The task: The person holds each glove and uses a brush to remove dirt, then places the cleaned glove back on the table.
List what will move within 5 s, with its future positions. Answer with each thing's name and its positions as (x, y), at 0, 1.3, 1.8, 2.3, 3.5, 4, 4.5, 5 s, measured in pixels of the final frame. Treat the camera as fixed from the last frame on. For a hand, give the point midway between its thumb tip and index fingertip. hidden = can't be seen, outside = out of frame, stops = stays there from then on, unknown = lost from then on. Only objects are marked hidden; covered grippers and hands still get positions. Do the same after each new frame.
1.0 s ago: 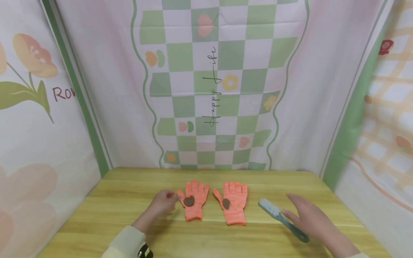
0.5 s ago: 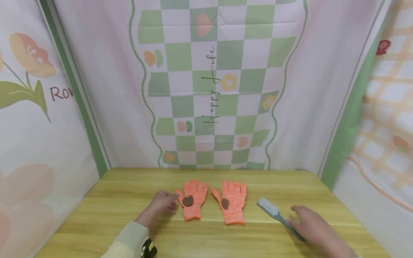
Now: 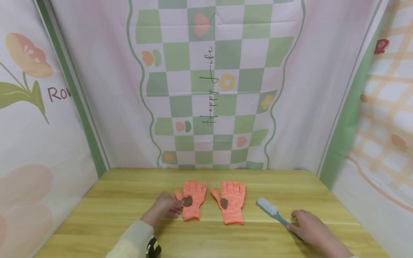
orange knit glove: (192, 200) (194, 199) (193, 200) (191, 200) (195, 205) (201, 207) (205, 207) (206, 207)
blue-gray cleaning brush: (280, 219) (281, 219) (282, 219) (283, 219) (277, 207) (262, 203) (241, 205) (231, 206)
right hand: (297, 222) (298, 228) (300, 230) (298, 228) (290, 217) (273, 211) (250, 214) (244, 214)

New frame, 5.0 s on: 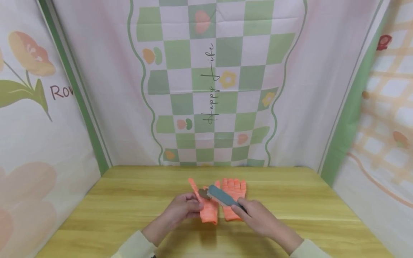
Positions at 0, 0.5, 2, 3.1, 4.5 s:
orange knit glove: (207, 204) (208, 210) (201, 206) stops
blue-gray cleaning brush: (232, 203) (229, 206) (235, 204) (223, 203) (229, 208)
left hand: (213, 204) (213, 206) (204, 202) stops
right hand: (245, 210) (241, 214) (246, 212) (236, 211) (243, 215)

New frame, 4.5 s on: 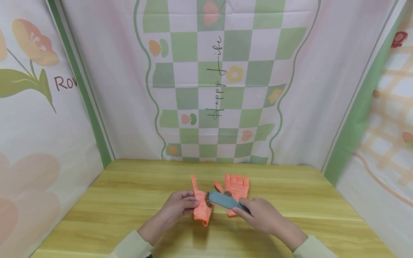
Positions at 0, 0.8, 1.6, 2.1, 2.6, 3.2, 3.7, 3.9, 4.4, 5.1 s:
right hand: (247, 212) (250, 212) (241, 206) (240, 209) (245, 211) (247, 208) (242, 209) (243, 209) (245, 211) (243, 207)

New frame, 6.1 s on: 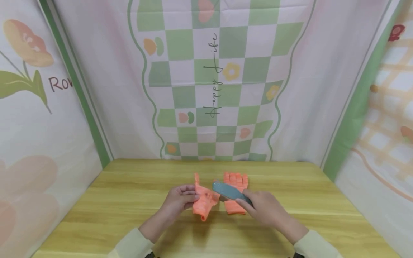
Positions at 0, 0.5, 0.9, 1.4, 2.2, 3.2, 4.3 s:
blue-gray cleaning brush: (236, 195) (230, 198) (228, 199) (225, 200) (237, 204) (227, 202) (237, 196)
right hand: (249, 204) (243, 206) (242, 207) (239, 208) (249, 211) (241, 209) (251, 205)

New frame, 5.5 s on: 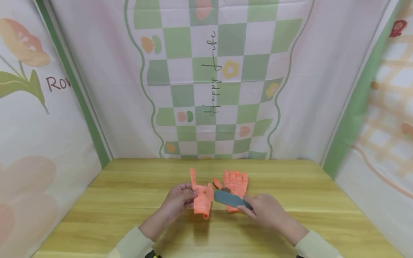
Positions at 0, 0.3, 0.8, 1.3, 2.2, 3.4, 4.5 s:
orange knit glove: (203, 197) (204, 198) (203, 201) (204, 201) (202, 199) (211, 202) (216, 203)
blue-gray cleaning brush: (237, 202) (236, 197) (227, 200) (232, 202) (237, 192) (226, 184) (222, 185)
left hand: (206, 193) (207, 194) (207, 195) (208, 197) (206, 194) (215, 196) (223, 200)
right hand: (250, 209) (249, 205) (240, 207) (246, 209) (248, 200) (232, 194) (225, 195)

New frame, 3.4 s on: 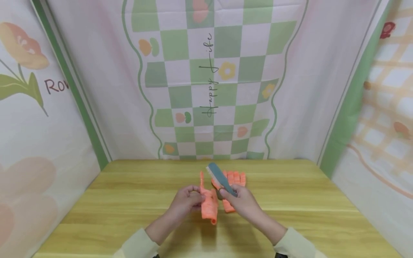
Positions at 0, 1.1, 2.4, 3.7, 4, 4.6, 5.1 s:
orange knit glove: (209, 201) (214, 202) (215, 197) (212, 191) (212, 192) (212, 194) (211, 196)
blue-gray cleaning brush: (225, 183) (220, 184) (222, 180) (226, 175) (227, 176) (229, 181) (229, 186)
left hand: (213, 196) (222, 199) (218, 206) (218, 195) (214, 193) stops

